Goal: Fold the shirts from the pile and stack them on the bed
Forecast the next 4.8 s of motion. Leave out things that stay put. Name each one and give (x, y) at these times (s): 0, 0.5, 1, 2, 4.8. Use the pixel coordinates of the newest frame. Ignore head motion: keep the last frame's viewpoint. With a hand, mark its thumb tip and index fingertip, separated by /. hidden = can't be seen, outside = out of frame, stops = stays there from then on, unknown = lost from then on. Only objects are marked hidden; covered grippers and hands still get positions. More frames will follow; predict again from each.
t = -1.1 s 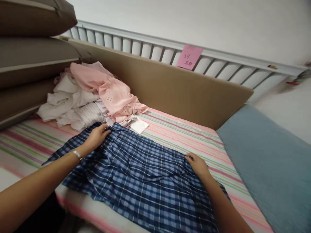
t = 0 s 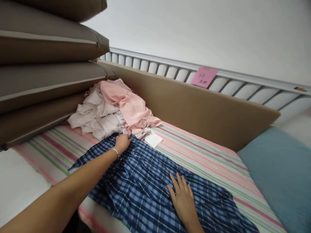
blue plaid shirt: (158, 188) (160, 189) (159, 200) (152, 190) (146, 182)
left hand: (131, 138)/(128, 139) (104, 139)/(102, 135) (90, 161)/(85, 162) (122, 172)/(124, 170) (101, 180)/(106, 184)

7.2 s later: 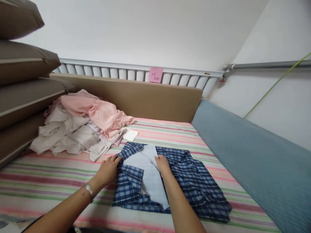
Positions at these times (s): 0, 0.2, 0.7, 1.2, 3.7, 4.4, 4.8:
blue plaid shirt: (173, 183) (171, 182) (173, 181) (176, 184) (175, 183) (178, 180) (178, 180)
left hand: (114, 166)/(121, 157) (115, 160)/(117, 161) (114, 167)/(120, 159) (123, 153)/(123, 154) unknown

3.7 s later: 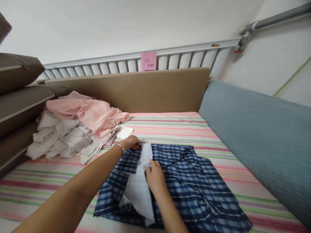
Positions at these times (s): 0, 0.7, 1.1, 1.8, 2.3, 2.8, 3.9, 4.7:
blue plaid shirt: (170, 188) (171, 186) (171, 185) (173, 188) (174, 187) (171, 188) (163, 184) (158, 192)
right hand: (149, 166)/(150, 159) (126, 182)/(125, 174) (145, 166)/(143, 162) (155, 170)/(153, 167) (150, 171)/(150, 170) (134, 173)/(128, 168) (159, 146)/(167, 140) (147, 197)/(154, 198)

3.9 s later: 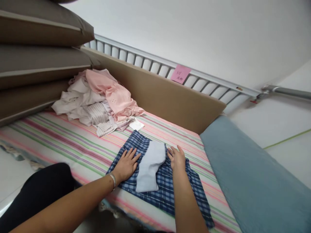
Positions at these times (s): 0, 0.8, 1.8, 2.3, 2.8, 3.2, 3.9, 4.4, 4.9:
blue plaid shirt: (163, 176) (161, 180) (163, 179) (158, 177) (155, 178) (155, 175) (139, 164) (138, 165) (137, 163)
left hand: (137, 163)/(141, 155) (123, 188)/(132, 178) (138, 163)/(140, 154) (139, 169)/(141, 157) (163, 163)/(161, 151) (169, 159)/(166, 150) (130, 148)/(129, 151) (127, 146)/(127, 145) (120, 156)/(122, 151)
right hand: (169, 148)/(175, 146) (153, 180)/(156, 183) (144, 176)/(147, 165) (206, 205)/(210, 203) (208, 210)/(203, 207) (205, 194)/(200, 189) (117, 175)/(119, 165) (160, 179)/(161, 177) (151, 174)/(152, 178)

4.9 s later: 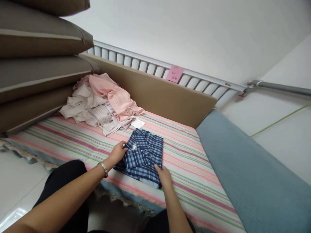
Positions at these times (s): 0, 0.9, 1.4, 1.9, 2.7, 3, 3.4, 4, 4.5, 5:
blue plaid shirt: (142, 157) (134, 164) (135, 166) (134, 166) (136, 167) (134, 167) (136, 168) (138, 165) (137, 167) (134, 167)
left hand: (127, 151)/(128, 147) (117, 146)/(117, 144) (137, 174)/(142, 161) (136, 173)/(141, 161) (139, 143)/(137, 139) (136, 143)/(139, 138) (145, 145)/(147, 143) (143, 140)/(144, 141) (134, 136)/(135, 131) (111, 159)/(107, 163)
right hand: (155, 165)/(156, 168) (127, 194)/(126, 197) (146, 158)/(148, 151) (153, 147)/(154, 140) (153, 139)/(153, 138) (155, 140)/(154, 139) (157, 141)/(154, 140) (155, 141)/(154, 140) (150, 143)/(149, 140) (153, 152)/(155, 146)

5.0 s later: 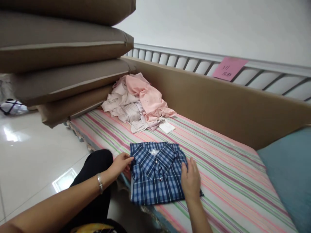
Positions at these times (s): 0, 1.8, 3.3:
blue plaid shirt: (158, 173) (242, 209) (302, 212)
left hand: (135, 157)/(130, 160) (187, 154)/(189, 153) (233, 155)/(228, 149)
right hand: (183, 163)/(185, 157) (253, 204)/(242, 194) (273, 224)/(266, 223)

